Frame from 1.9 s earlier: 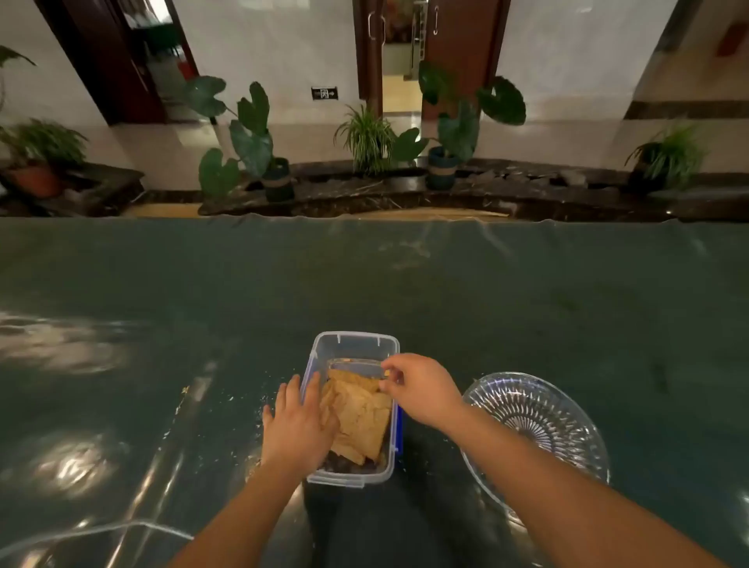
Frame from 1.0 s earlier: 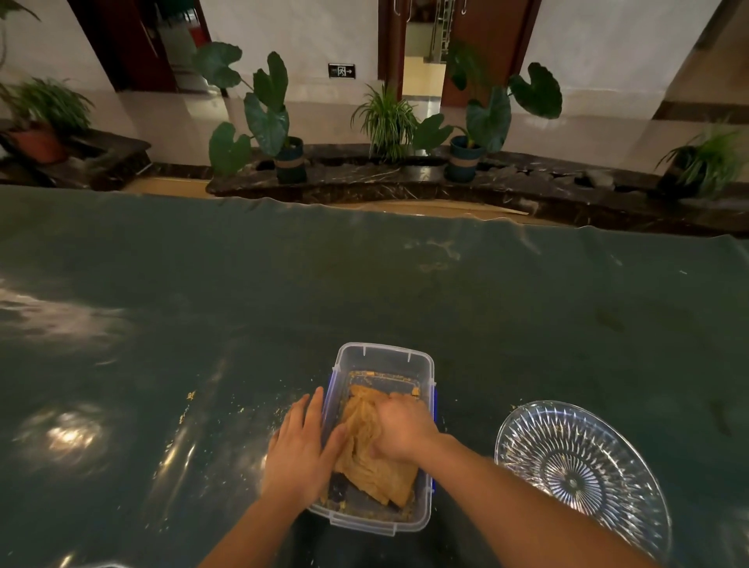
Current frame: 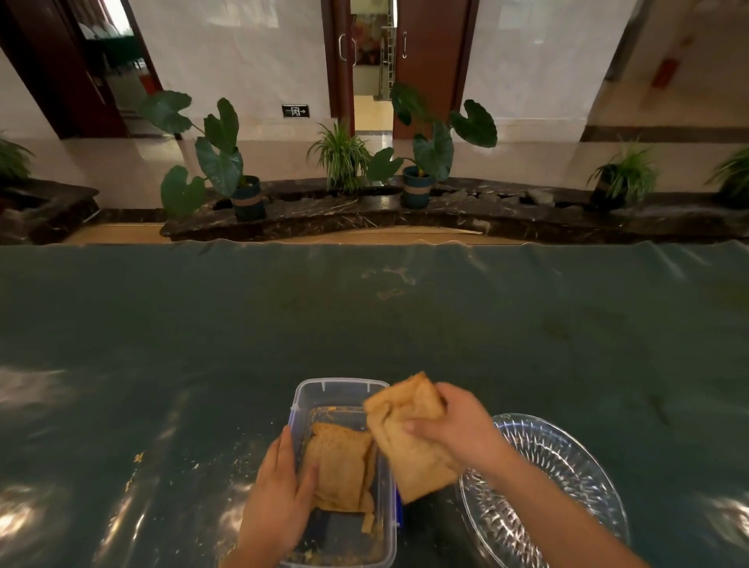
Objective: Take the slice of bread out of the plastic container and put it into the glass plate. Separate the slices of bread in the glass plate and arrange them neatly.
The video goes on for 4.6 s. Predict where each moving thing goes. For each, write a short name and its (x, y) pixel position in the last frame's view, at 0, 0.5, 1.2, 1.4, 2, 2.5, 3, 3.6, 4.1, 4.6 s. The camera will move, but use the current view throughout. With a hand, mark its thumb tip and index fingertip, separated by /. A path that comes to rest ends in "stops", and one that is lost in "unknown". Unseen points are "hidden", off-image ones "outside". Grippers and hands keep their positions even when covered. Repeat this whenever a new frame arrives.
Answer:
slice of bread with a torn dent: (411, 437) (532, 471) (551, 498) stops
slice of bread with dark crust: hidden (495, 435) (509, 472) (516, 455) stops
square slice of brown bread: (339, 467) (339, 467) (339, 467) (339, 467) (331, 468) (335, 487) (374, 429) (537, 480) (560, 516) (557, 519)
slice of bread with loose crust: (370, 480) (370, 480) (370, 480) (370, 480) (364, 505) (357, 517) (391, 477) (531, 537) (516, 489) (519, 497)
left hand: (313, 455)/(286, 421) (314, 457)/(287, 418) (314, 455)/(286, 422) (313, 456)/(286, 422) (311, 455)/(285, 421) (308, 453)/(288, 421) (304, 443)/(281, 417) (455, 475)/(440, 429) (534, 537)/(517, 495) (518, 499)/(520, 484)
right hand: (411, 427)/(422, 407) (524, 457)/(533, 446) (538, 467)/(550, 439) (448, 433)/(447, 406) (347, 475)/(351, 428) (340, 482)/(344, 452) (386, 427)/(399, 407) (543, 483)/(553, 458) (572, 520)/(585, 511) (565, 504)/(571, 493)

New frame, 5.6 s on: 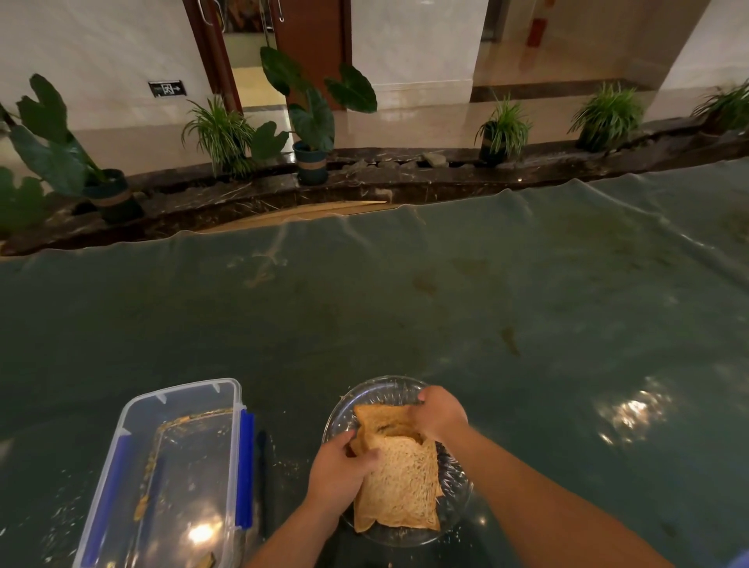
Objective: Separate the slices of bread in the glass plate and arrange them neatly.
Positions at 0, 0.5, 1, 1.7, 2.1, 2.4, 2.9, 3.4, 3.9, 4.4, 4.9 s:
slice of bread with dark crust: (385, 418) (387, 407) (380, 403) stops
square slice of brown bread: (403, 481) (408, 480) (404, 482) (406, 490) (405, 497) (405, 495) (406, 491) (422, 490) (428, 437) stops
slice of bread with loose crust: (364, 498) (368, 504) (368, 511) (372, 515) (372, 525) (368, 514) (368, 510) (369, 504) (369, 457) (368, 458) (365, 451)
left hand: (384, 454)/(377, 438) (390, 465)/(372, 429) (386, 464)/(367, 433) (389, 479)/(370, 442) (384, 482)/(373, 451) (357, 476)/(364, 453) (362, 480)/(362, 452) (368, 481)/(363, 447) (354, 441)/(344, 412) (341, 442)/(336, 418) (339, 441)/(325, 416)
right hand: (414, 408)/(415, 417) (408, 383)/(406, 378) (394, 370)/(397, 361) (407, 472)/(423, 443) (410, 477)/(420, 461) (413, 474)/(421, 454) (414, 468)/(425, 450) (434, 457)/(436, 445) (443, 409)/(442, 398) (451, 411)/(447, 391) (443, 411)/(444, 385)

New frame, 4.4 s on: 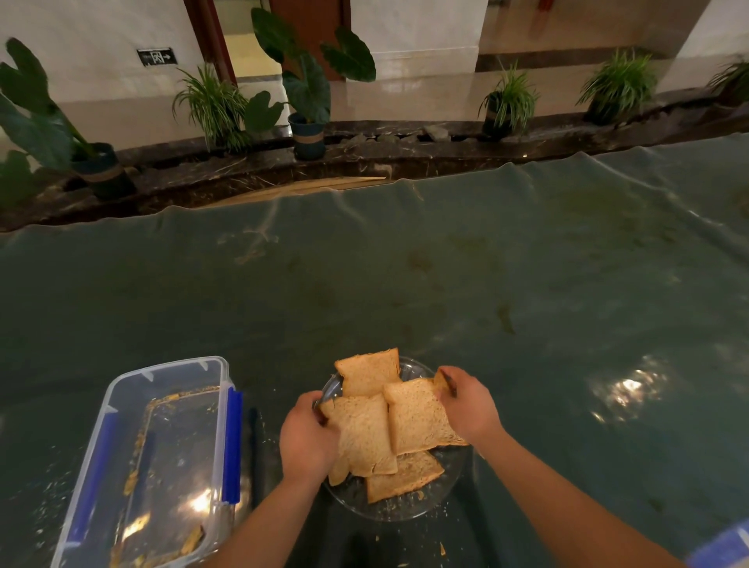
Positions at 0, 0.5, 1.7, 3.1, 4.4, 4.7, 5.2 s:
square slice of brown bread: (423, 415) (418, 415) (419, 419) (427, 431) (424, 427) stops
left hand: (331, 421)/(326, 396) (329, 420)/(315, 395) (344, 408)/(334, 377) (347, 396)/(352, 363) (361, 467)/(348, 392) (369, 475)/(350, 393) (372, 482)/(369, 395)
right hand: (443, 390)/(440, 370) (434, 390)/(437, 364) (430, 392)/(430, 375) (411, 377)/(392, 351) (452, 408)/(446, 395) (459, 410)/(441, 396) (444, 419)/(444, 408)

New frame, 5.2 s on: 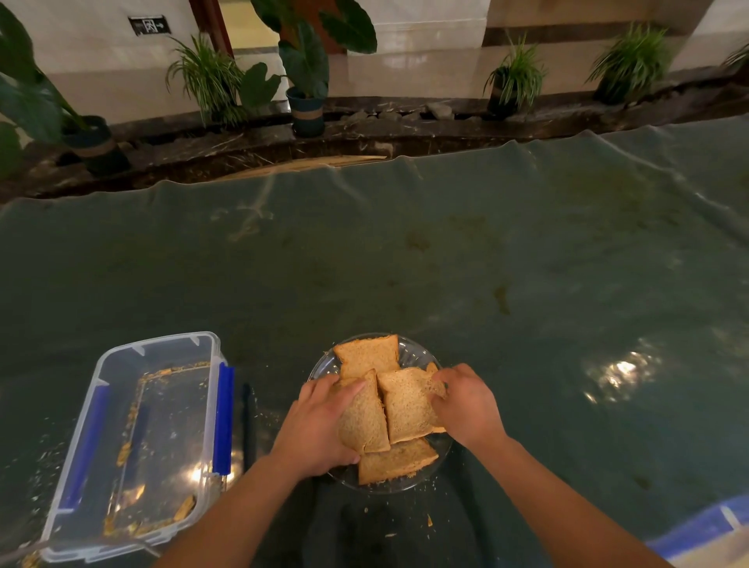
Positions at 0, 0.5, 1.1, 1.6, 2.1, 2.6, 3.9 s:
left hand: (362, 456)/(360, 372) (345, 458)/(324, 372) (346, 464)/(310, 378) (341, 457)/(315, 401) (340, 446)/(314, 391) (332, 435)/(314, 389) (335, 412)/(308, 369)
right hand: (435, 396)/(436, 386) (424, 423)/(434, 378) (428, 437)/(435, 376) (436, 431)/(443, 399) (429, 420)/(446, 385) (430, 415)/(445, 381) (425, 404)/(438, 377)

